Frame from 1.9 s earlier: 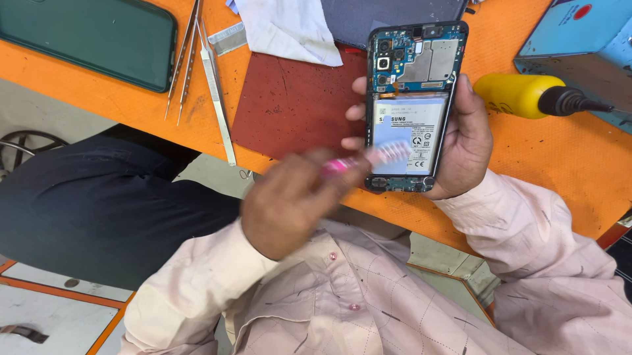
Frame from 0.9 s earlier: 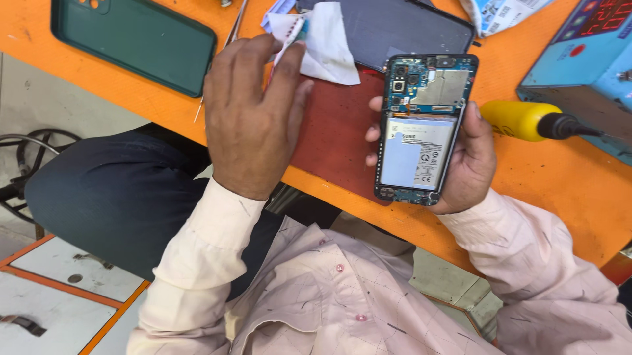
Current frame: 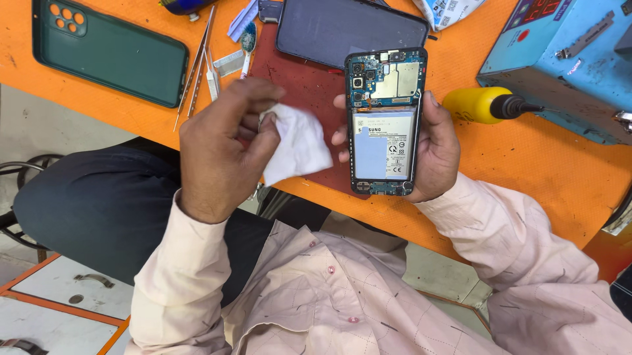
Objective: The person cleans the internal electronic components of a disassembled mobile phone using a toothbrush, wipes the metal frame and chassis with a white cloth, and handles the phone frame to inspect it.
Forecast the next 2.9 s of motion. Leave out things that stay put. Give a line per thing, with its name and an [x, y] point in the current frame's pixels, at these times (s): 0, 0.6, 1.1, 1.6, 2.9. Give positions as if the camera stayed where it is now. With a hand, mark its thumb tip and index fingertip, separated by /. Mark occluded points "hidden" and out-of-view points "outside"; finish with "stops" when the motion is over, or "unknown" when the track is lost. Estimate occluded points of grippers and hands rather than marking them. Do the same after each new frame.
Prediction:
white cloth: [296, 144] [288, 127] [296, 128] [289, 136] [303, 148]
disassembled phone frame: [384, 122] [389, 121] [394, 147] [367, 140] [346, 116]
left hand: [270, 125]/[269, 98] [283, 135]/[278, 120] [301, 158]/[290, 124] [283, 149]/[291, 128] [309, 181]/[311, 160]
right hand: [436, 91]/[368, 83] [437, 89]/[357, 84] [431, 143]/[371, 93] [361, 147]/[360, 110] [346, 124]/[326, 82]

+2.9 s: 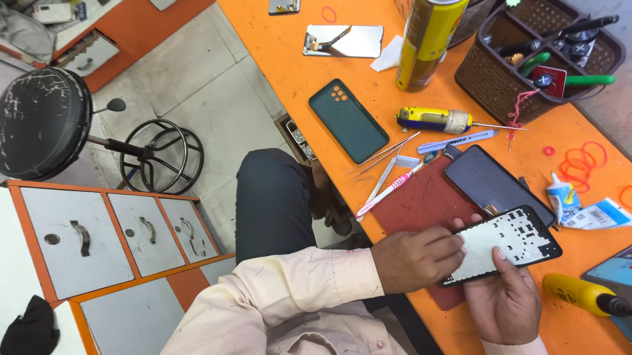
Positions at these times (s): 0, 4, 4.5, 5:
disassembled phone frame: [497, 247] [507, 251] [514, 244] [515, 245]
right hand: [497, 251]/[492, 217] [517, 257]/[511, 223] [519, 252]/[511, 219] [522, 252]/[510, 221]

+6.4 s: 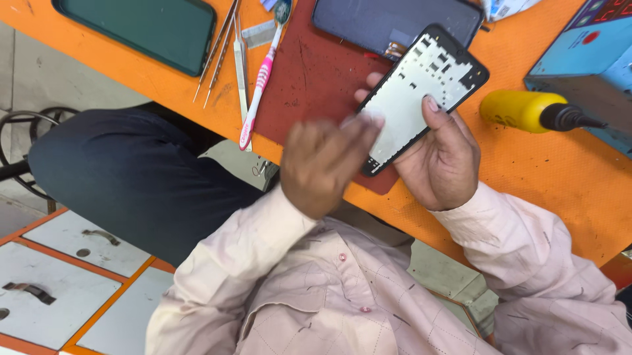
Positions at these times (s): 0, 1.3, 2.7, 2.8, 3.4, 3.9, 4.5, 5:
white cloth: [368, 120] [401, 97] [425, 53] [406, 71] [373, 107] [333, 158] [354, 168] [319, 154]
disassembled phone frame: [416, 100] [415, 100] [413, 109] [411, 109] [413, 112] [413, 110] stops
left hand: [369, 146]/[383, 117] [400, 125]/[419, 91] [401, 109]/[424, 67] [396, 113]/[414, 71] [369, 134]/[382, 107] [319, 171]/[328, 159] [349, 191]/[356, 173] [318, 174]/[320, 159]
right hand: [433, 100]/[398, 71] [397, 148]/[391, 90] [399, 156]/[405, 76] [399, 160]/[402, 80] [401, 163]/[395, 88] [401, 159]/[398, 87] [399, 159]/[391, 87] [403, 162]/[393, 85]

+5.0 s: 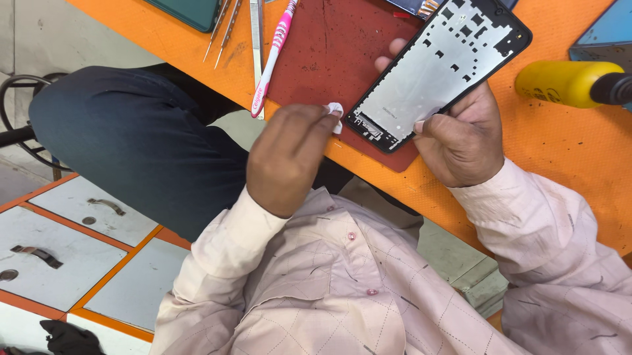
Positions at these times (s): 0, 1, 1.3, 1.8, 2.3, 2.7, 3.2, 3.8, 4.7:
white cloth: [335, 115] [465, 1] [362, 115] [373, 140] [422, 138] [516, 67] [404, 120] outside [427, 36]
left hand: [332, 138]/[336, 120] [448, 7]/outside [356, 116]/[351, 111] [354, 159]/[364, 134] [409, 152]/[425, 129] [483, 87]/[511, 51] [376, 135]/[395, 116] [459, 12]/outside [416, 39]/[432, 11]
right hand: [424, 129]/[421, 41] [424, 128]/[428, 54] [428, 132]/[427, 31] [423, 127]/[421, 40] [521, 83]/[433, 35] [548, 69]/[427, 40] [546, 63]/[433, 28] [420, 105]/[431, 52] [418, 107]/[430, 42]

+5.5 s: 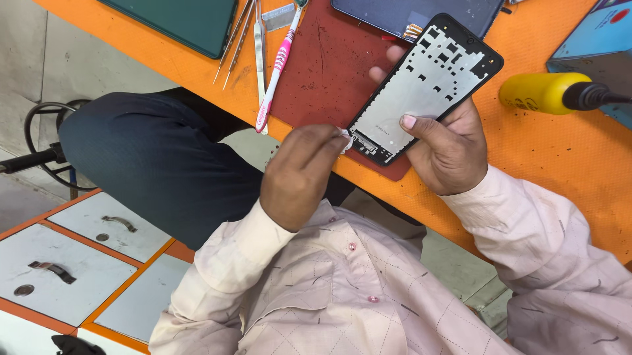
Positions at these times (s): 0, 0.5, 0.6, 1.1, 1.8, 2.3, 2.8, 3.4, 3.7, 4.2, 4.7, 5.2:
white cloth: [345, 139] [365, 161] [375, 168] [383, 156] hidden hidden [388, 149] [349, 143] [345, 142] [404, 60] [363, 140] [467, 28]
disassembled phone frame: [424, 90] [418, 96] [411, 94] [393, 101] [397, 72] [399, 71] [397, 84] [408, 81] [407, 85] [416, 97] [434, 93] [431, 96]
left hand: [331, 152]/[341, 134] [357, 188]/[366, 166] [369, 190]/[375, 176] [377, 177]/[383, 164] [424, 135]/[432, 125] [470, 124]/[460, 109] [384, 169]/[387, 161] [339, 163]/[341, 152] [341, 146]/[340, 131] [395, 78]/[402, 52] [354, 138]/[360, 121] [422, 57]/[463, 25]
right hand: [404, 119]/[416, 51] [405, 124]/[419, 52] [400, 124]/[413, 47] [500, 109]/[391, 42] [481, 80]/[408, 64] [486, 73]/[402, 31] [454, 83]/[395, 31] [401, 100]/[411, 31] [399, 106]/[408, 39] [406, 117]/[414, 50] [419, 111]/[425, 57] [422, 113]/[432, 65]

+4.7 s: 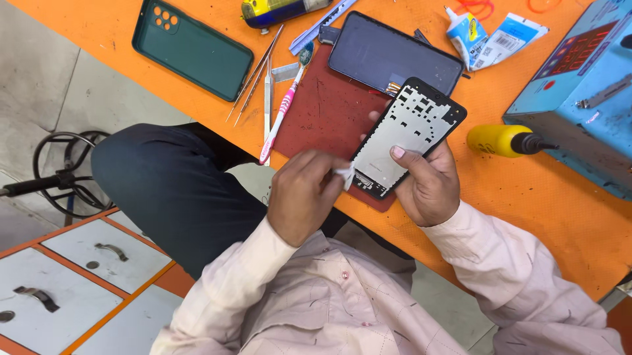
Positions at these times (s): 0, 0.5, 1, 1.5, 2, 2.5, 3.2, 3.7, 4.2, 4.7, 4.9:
white cloth: [347, 175] [420, 89] [432, 85] [407, 87] [358, 158] [383, 175] hidden hidden hidden hidden hidden
disassembled phone frame: [405, 137] [404, 140] [404, 144] [406, 143] [406, 142] [410, 139] [408, 163] [398, 180] [385, 183] [407, 145] [410, 146]
left hand: [339, 173]/[344, 159] [388, 109]/[415, 87] [417, 89]/[438, 74] [407, 91]/[405, 79] [360, 155]/[355, 148] [371, 186]/[382, 167] [456, 117]/[474, 91] [458, 114]/[462, 96] [468, 131]/[465, 115] [464, 124]/[466, 108] [460, 138]/[466, 119]
right hand: [393, 151]/[397, 109] [397, 153]/[404, 115] [396, 154]/[404, 122] [398, 155]/[403, 124] [396, 155]/[395, 118] [403, 150]/[404, 104] [406, 153]/[401, 124] [405, 153]/[395, 128] [403, 157]/[401, 129] [406, 158]/[393, 131] [399, 158]/[391, 131]

